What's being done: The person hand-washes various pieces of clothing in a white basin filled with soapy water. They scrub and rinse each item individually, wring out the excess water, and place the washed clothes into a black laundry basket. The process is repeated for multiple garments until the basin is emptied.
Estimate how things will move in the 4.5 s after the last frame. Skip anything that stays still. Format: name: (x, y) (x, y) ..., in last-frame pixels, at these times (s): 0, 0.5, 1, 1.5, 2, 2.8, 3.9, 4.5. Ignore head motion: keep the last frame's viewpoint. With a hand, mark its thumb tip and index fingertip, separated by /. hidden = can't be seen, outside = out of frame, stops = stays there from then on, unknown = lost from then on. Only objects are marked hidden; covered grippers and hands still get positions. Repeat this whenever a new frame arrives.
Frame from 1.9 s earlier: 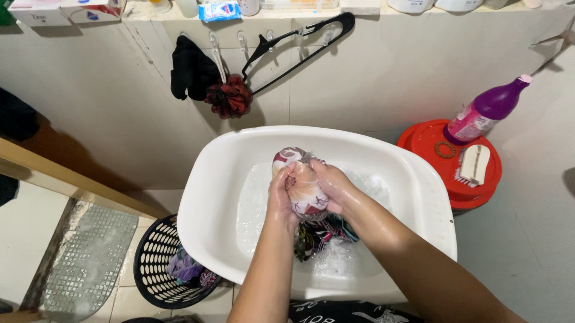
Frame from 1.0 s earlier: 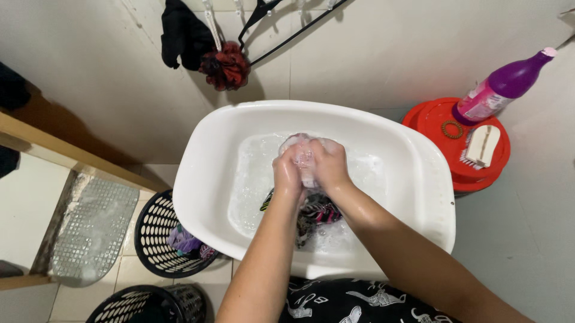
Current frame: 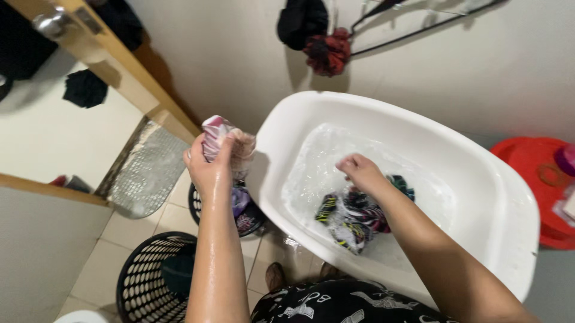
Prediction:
white and maroon patterned garment: (226, 145) (224, 167) (222, 187) stops
black garment with neon swirls: (358, 214) (368, 224) (386, 187) (380, 203) (390, 172) (394, 167) (380, 168) (351, 162)
left hand: (230, 136)/(207, 135) (227, 159)/(229, 161) (309, 172)/(311, 174) (292, 192)/(294, 196) (379, 209)/(350, 168) (366, 180)/(362, 154) (393, 137)/(398, 147) (345, 138)/(354, 140)
right hand: (339, 165)/(341, 166) (356, 224)/(360, 224) (443, 167)/(445, 165) (341, 235)/(348, 231) (460, 160)/(443, 161) (442, 152)/(426, 151) (411, 144)/(404, 155) (362, 129)/(360, 141)

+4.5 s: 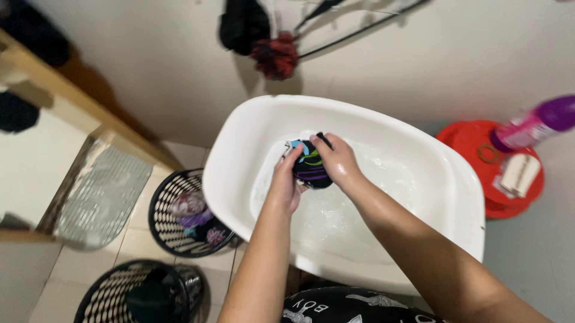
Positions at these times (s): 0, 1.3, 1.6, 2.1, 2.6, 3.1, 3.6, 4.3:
black garment with neon swirls: (311, 165) hidden hidden (245, 191) (245, 191) hidden hidden hidden
black polka-dot garment: hidden hidden hidden hidden outside (238, 214) (296, 194) (287, 187)
gray garment: hidden hidden hidden (142, 298) (107, 307) (223, 183) (332, 170) (346, 177)
dark floral garment: hidden hidden hidden (150, 312) (118, 314) (226, 213) (361, 169) (359, 219)
left hand: (297, 148)/(307, 147) outside outside (200, 315)/outside outside (239, 214)/(234, 209) (287, 174)/(282, 184) (317, 211)/(309, 206)
right hand: (312, 136)/(312, 147) (194, 300)/(173, 281) (183, 298)/(184, 283) (179, 307)/(180, 291) (190, 298)/(181, 284) (302, 214)/(296, 181) (392, 177)/(394, 170) (339, 251)/(345, 251)

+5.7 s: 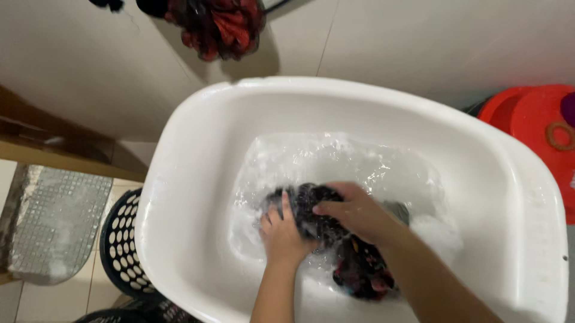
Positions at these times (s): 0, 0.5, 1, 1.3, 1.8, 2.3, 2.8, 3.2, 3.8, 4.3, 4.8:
black polka-dot garment: (307, 208) (299, 203) (295, 190) (292, 217) (315, 198) (304, 207) (316, 200) (292, 214) (106, 251) (139, 271) hidden
gray garment: (395, 214) (395, 214) (395, 214) (395, 214) (395, 214) (395, 214) (395, 214) (395, 214) (365, 206) (333, 204) (275, 189)
left hand: (313, 241)/(283, 198) (279, 195)/(292, 186) (290, 236)/(292, 203) (303, 230)/(264, 185) (299, 199)/(299, 185) (296, 189)/(290, 181) (296, 183)/(307, 188) (280, 197)/(291, 200) (115, 244)/(74, 239) (305, 218)/(287, 192) (235, 172)/(239, 187)
right hand: (323, 214)/(320, 207) (319, 172)/(318, 176) (315, 226)/(321, 194) (320, 230)/(313, 223) (339, 166)/(324, 169) (306, 192)/(303, 193) (319, 183)/(319, 185) (289, 205)/(291, 206) (318, 229)/(331, 199) (353, 183)/(367, 190) (451, 103)/(456, 123)

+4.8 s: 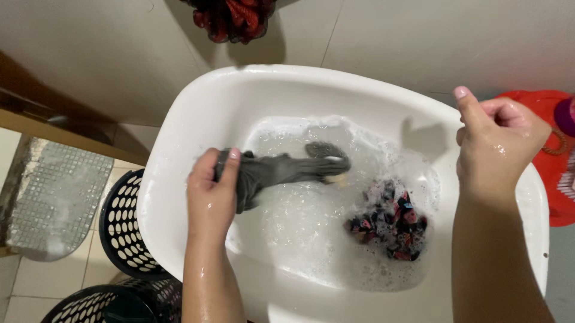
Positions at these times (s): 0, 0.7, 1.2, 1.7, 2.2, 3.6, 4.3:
gray garment: (274, 170) (277, 206) (316, 149) (280, 202) (382, 183) (337, 198) (315, 212)
left hand: (235, 157)/(239, 173) (298, 233)/(267, 197) (246, 164)/(236, 146) (302, 246)/(290, 231) (305, 175)/(299, 158) (302, 172)/(309, 175) (272, 169)/(309, 177)
right hand: (449, 98)/(453, 118) (313, 209)/(314, 205) (393, 124)/(395, 117) (311, 240)/(307, 229) (456, 182)/(431, 150) (349, 176)/(346, 170) (298, 244)/(308, 227)

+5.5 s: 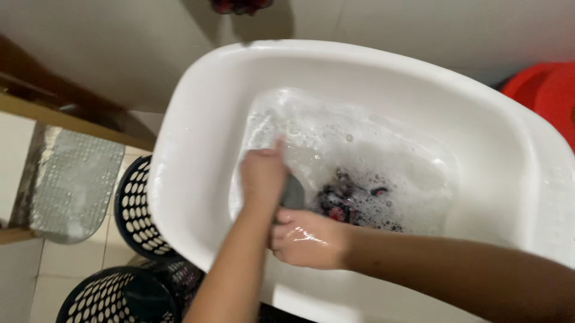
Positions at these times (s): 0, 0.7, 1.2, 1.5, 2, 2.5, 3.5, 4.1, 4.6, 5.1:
gray garment: (291, 193) hidden hidden hidden hidden hidden hidden (161, 249) hidden hidden
dark floral garment: (346, 203) (343, 190) (332, 162) (307, 172) (339, 162) (331, 186) (288, 188) (142, 238) hidden hidden
light pink and green floral garment: hidden hidden hidden hidden hidden hidden hidden (131, 319) (171, 273) (178, 311)
left hand: (282, 141)/(285, 167) (247, 166)/(253, 166) (304, 138)/(310, 152) (307, 200)/(298, 167) (340, 170)/(335, 152) (310, 172)/(317, 166) (254, 173)/(273, 176) outside outside/(175, 321) outside
right hand: (283, 257)/(269, 238) (345, 182)/(339, 166) (347, 133)/(357, 146) (333, 193)/(330, 181) (379, 150)/(375, 145) (334, 165)/(331, 171) (274, 169)/(284, 184) (150, 289)/(148, 278) (214, 286)/(195, 259) (198, 299)/(203, 291)

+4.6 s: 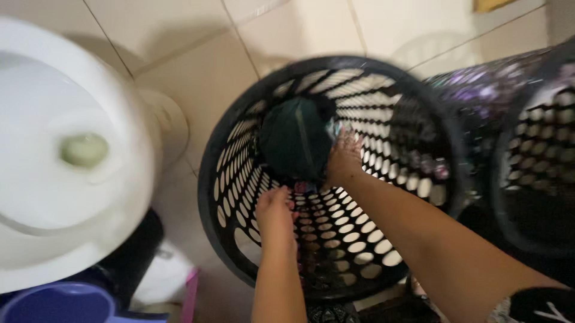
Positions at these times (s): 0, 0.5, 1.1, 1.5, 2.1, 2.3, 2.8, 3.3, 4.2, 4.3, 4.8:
dark floral garment: (304, 188) (310, 207) hidden hidden outside outside outside outside outside hidden hidden
light pink and green floral garment: (336, 136) (329, 202) hidden hidden hidden hidden hidden hidden hidden hidden hidden
left hand: (282, 188)/(286, 189) (272, 221)/(275, 215) unknown
right hand: (326, 192)/(338, 142) (306, 188)/(311, 181) unknown

